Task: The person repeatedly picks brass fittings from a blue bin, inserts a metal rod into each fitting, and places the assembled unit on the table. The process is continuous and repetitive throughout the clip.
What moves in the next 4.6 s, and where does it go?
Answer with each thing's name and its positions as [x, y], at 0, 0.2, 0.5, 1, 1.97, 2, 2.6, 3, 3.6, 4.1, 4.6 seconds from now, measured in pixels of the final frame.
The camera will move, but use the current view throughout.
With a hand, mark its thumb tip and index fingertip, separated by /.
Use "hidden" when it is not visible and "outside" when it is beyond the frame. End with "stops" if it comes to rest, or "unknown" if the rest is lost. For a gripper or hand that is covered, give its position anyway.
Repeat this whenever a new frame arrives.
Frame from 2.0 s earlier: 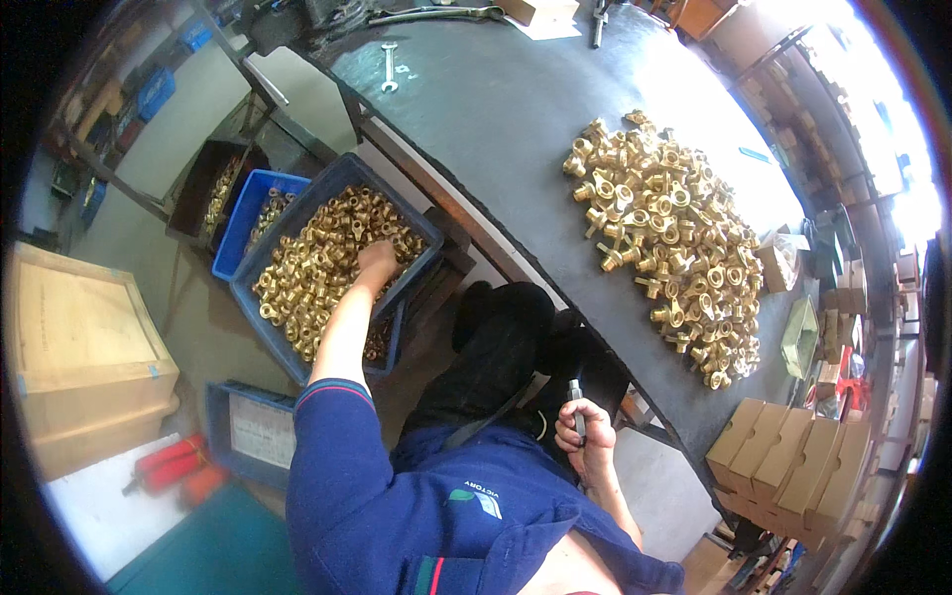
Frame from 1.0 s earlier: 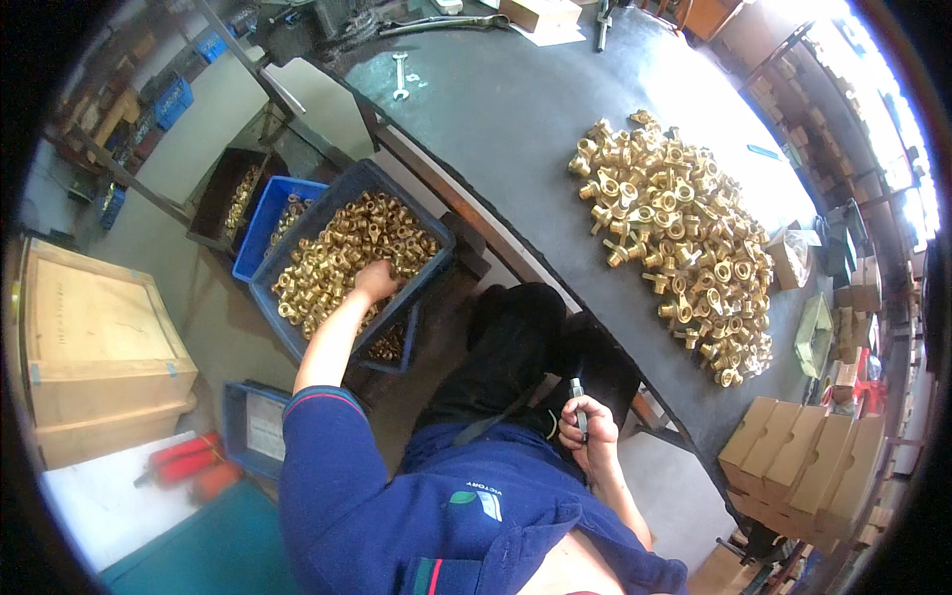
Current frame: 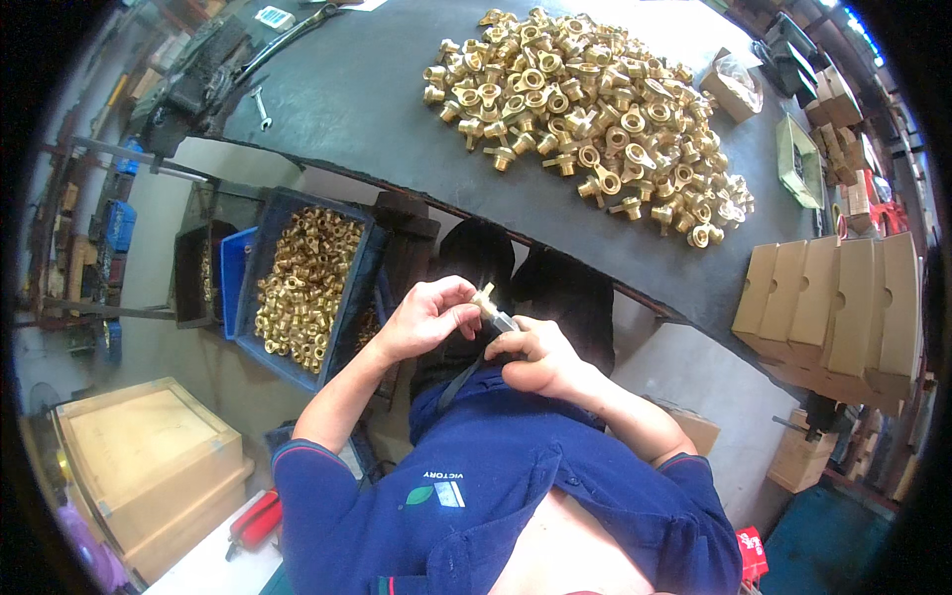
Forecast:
metal rod: [504, 323] [506, 321] [560, 303] [604, 318] [527, 308] [526, 310] [521, 317] [511, 315] [488, 316] [528, 302] [579, 308]
brass fitting: [483, 300] [492, 301] [552, 182] [643, 48] hidden hidden hidden hidden hidden hidden hidden
brass fitting: hidden hidden hidden hidden hidden hidden hidden [268, 278] [467, 298] [516, 280] [621, 73]
left hand: [476, 310]/[480, 308] [485, 311]/[490, 310] [544, 184]/[547, 189] [656, 54]/[651, 52] [283, 287]/[281, 285] [284, 288]/[282, 287] [272, 276]/[272, 280] [267, 271]/[270, 271] [459, 302]/[468, 297] [502, 286]/[509, 280] [625, 73]/[619, 82]
right hand: [511, 374]/[494, 357] [513, 369]/[495, 356] [562, 343]/[546, 338] [604, 358]/[586, 343] [536, 343]/[518, 336] [536, 343]/[520, 337] [527, 352]/[509, 345] [516, 354]/[497, 349] [497, 366]/[483, 353] [533, 344]/[518, 342] [582, 347]/[568, 340]

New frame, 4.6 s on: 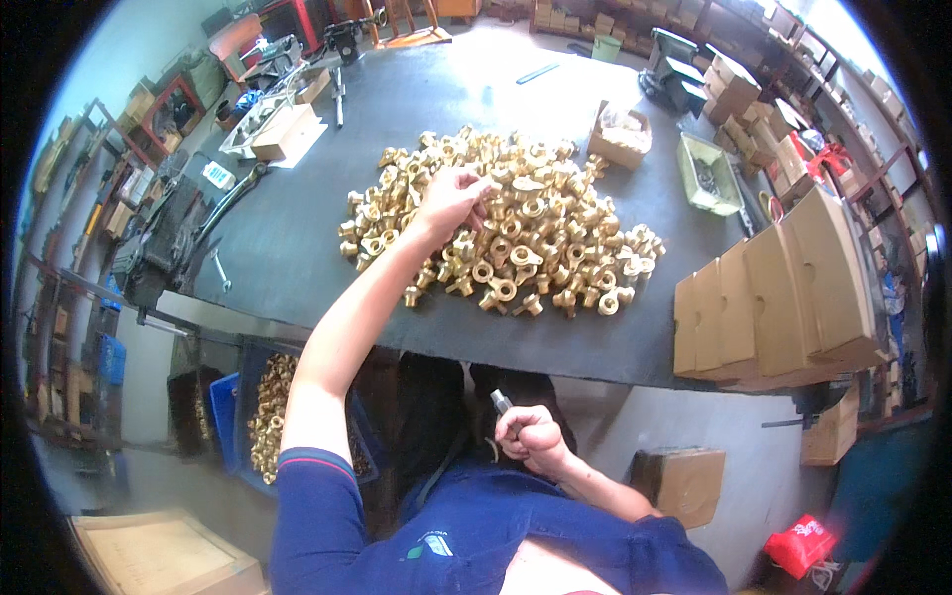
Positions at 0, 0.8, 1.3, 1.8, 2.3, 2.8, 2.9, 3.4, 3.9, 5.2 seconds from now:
metal rod: [504, 406] [502, 410] [462, 421] [466, 422] [473, 421] [445, 418] [453, 418] [455, 424] [462, 426] [522, 410]
brass fitting: hidden hidden hidden hidden [253, 394] [365, 387] [410, 402] [437, 409] [446, 412] hidden
left hand: [491, 184]/[491, 193] [282, 366]/[280, 357] [271, 411]/[275, 414] [266, 402]/[269, 401] [260, 399]/[255, 397] [357, 391]/[365, 384] [396, 399]/[409, 395] [430, 405]/[436, 412] [442, 415]/[442, 413] [444, 189]/[443, 177]
right hand: [515, 438]/[501, 436] [514, 433]/[500, 429] [483, 445]/[462, 441] [481, 445]/[463, 440] [488, 447]/[470, 440] [461, 454]/[443, 452] [469, 455]/[450, 451] [472, 464]/[460, 459] [476, 458]/[462, 458] [532, 433]/[525, 436]

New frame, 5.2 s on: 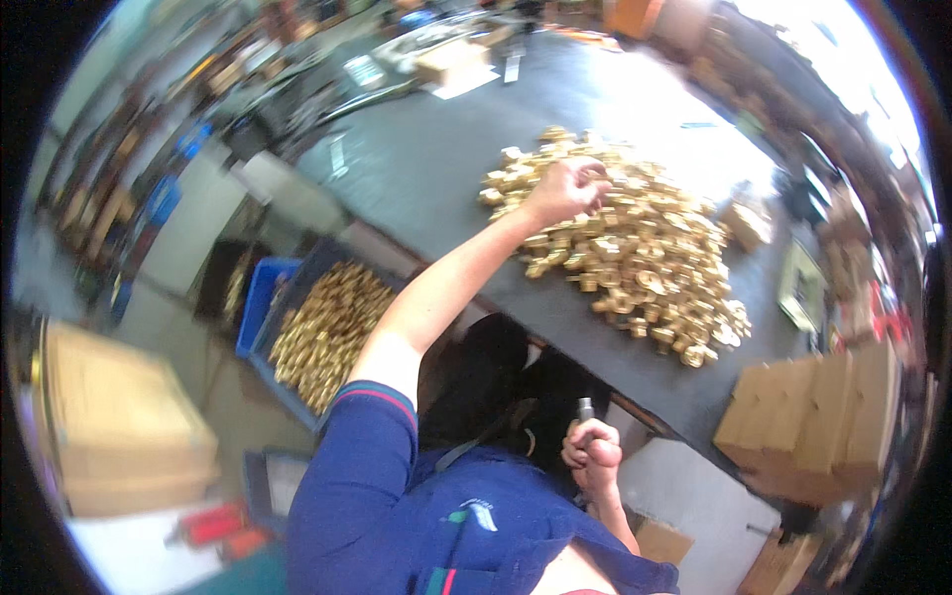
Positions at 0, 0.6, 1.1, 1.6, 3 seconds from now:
metal rod: [586, 416] [526, 400] [525, 406] [527, 407] [500, 409]
left hand: [609, 188]/[608, 177] [298, 344]/[294, 332] [315, 341]/[307, 338] [321, 359]/[311, 356] [480, 385]/[486, 393]
right hand: [586, 441]/[578, 441] [529, 425]/[522, 424] [532, 438]/[517, 428] [535, 436]/[521, 427] [503, 450]/[493, 439]

